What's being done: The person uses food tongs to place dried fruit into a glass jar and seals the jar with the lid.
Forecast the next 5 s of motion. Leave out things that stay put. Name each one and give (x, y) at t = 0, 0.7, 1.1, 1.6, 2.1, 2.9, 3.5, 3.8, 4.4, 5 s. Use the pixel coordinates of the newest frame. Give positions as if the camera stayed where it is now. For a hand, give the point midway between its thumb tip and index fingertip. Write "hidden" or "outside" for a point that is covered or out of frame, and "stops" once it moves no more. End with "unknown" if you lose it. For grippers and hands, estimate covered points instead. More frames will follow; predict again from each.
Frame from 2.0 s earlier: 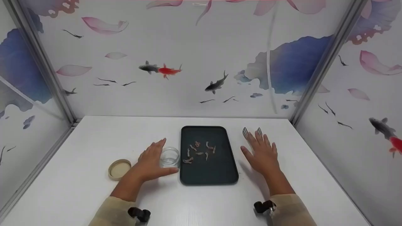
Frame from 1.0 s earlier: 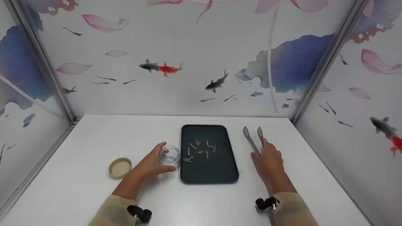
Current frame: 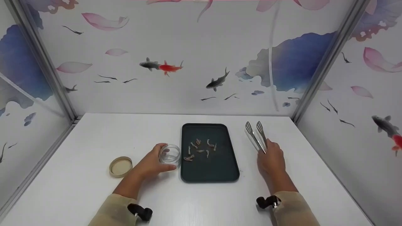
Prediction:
metal food tongs: (259, 140) (256, 137) (252, 135) (244, 139) (234, 143) (226, 149) (226, 148) (227, 146) (218, 142) (197, 147)
curved dried fruit strip: (209, 144) (209, 144) (209, 144) (209, 144) (209, 144) (209, 144) (211, 142) (211, 140) (200, 134) hidden
right hand: (267, 144) (262, 141) (259, 140) (250, 142) (240, 146) (233, 152) (234, 151) (235, 150) (227, 146) (207, 150)

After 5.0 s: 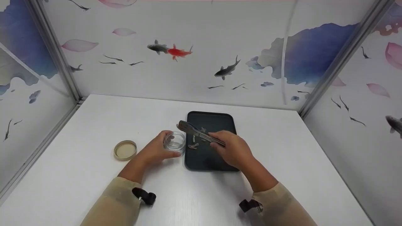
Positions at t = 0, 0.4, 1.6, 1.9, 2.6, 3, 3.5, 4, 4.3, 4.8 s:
metal food tongs: (203, 136) (197, 140) (207, 138) (219, 138) (236, 143) (237, 143) (240, 142) (240, 141) (237, 138) (229, 135)
short dried fruit strip: hidden hidden hidden hidden hidden hidden (224, 135) (223, 133) (220, 129) (210, 125)
right hand: (213, 140) (207, 143) (217, 140) (229, 141) (245, 146) (245, 147) (247, 148) (247, 146) (246, 144) (237, 140)

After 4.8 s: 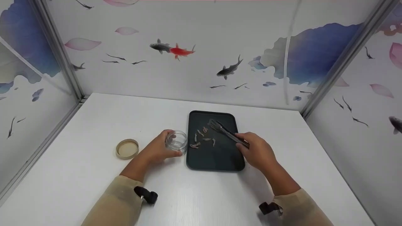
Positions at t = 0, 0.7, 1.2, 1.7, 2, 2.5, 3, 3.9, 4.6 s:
metal food tongs: (231, 135) (211, 135) (200, 138) (198, 140) (198, 141) (200, 141) (218, 140) (229, 146) (232, 146)
right hand: (239, 140) (220, 140) (210, 142) (208, 144) (208, 145) (210, 144) (225, 144) (239, 151) (241, 151)

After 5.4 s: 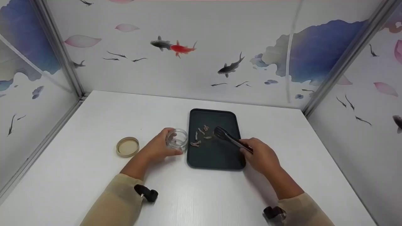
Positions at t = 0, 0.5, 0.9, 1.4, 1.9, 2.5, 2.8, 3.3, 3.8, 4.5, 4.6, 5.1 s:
metal food tongs: (234, 141) (229, 137) (221, 135) (211, 135) (200, 137) (199, 138) (201, 136) (212, 133) (222, 136) (223, 142) stops
bent dried fruit strip: (218, 133) (213, 128) (203, 126) hidden hidden hidden hidden hidden hidden hidden hidden hidden
right hand: (243, 146) (237, 141) (231, 140) (220, 139) (209, 141) (208, 142) (210, 140) (222, 136) (231, 140) (232, 146) stops

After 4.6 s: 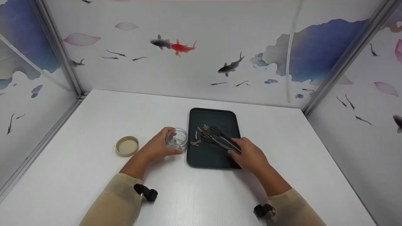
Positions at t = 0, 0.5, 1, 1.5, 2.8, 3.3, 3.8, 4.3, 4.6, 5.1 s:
metal food tongs: (223, 141) (224, 142) (224, 140) (220, 137) (198, 137) (197, 137) (202, 132) (214, 127) (219, 127) (221, 131)
stubby dried fruit piece: hidden (209, 135) (208, 133) (202, 128) hidden hidden hidden hidden hidden hidden
right hand: (233, 146) (233, 147) (232, 145) (228, 142) (207, 142) (206, 142) (211, 136) (224, 131) (227, 131) (229, 135)

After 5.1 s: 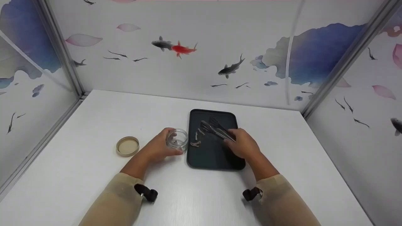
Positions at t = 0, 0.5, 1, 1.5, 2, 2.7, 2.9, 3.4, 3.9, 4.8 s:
metal food tongs: (221, 132) (220, 133) (220, 132) (217, 131) (209, 136) (199, 138) (199, 139) (199, 139) (204, 133) (215, 132)
right hand: (229, 136) (229, 138) (229, 136) (226, 136) (218, 141) (209, 144) (208, 144) (208, 142) (214, 137) (225, 137)

